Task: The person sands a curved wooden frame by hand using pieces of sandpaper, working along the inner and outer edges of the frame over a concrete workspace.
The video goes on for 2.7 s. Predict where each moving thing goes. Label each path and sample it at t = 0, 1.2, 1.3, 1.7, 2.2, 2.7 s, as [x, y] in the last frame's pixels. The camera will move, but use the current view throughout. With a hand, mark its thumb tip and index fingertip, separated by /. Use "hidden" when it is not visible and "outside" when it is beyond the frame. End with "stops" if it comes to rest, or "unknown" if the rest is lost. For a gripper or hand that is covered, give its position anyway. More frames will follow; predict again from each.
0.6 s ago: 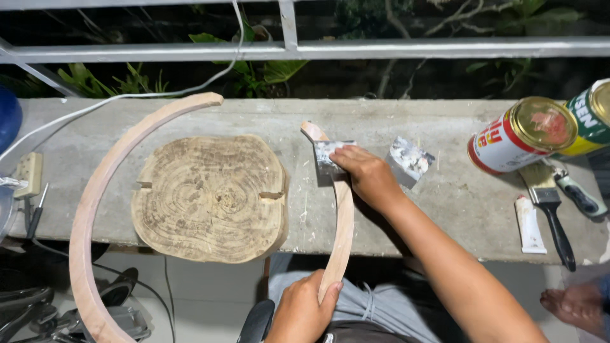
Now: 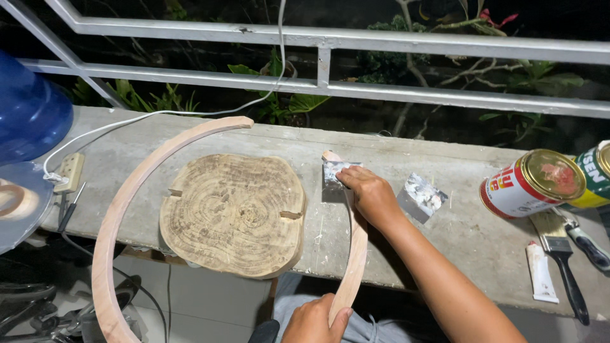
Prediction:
curved C-shaped wooden frame: [102, 262] [94, 313] [94, 313] [88, 334] outside outside
gray and white sandpaper piece: [338, 180] [400, 222] stops
left hand: [348, 311]/[334, 311] [300, 320]/[302, 304] [282, 321]/[284, 304] outside outside/[283, 338] outside
right hand: [366, 193]/[337, 175] [409, 230]/[417, 212] [403, 228]/[408, 214] [338, 237]/[358, 205] [354, 244]/[358, 229] [361, 258]/[380, 241]

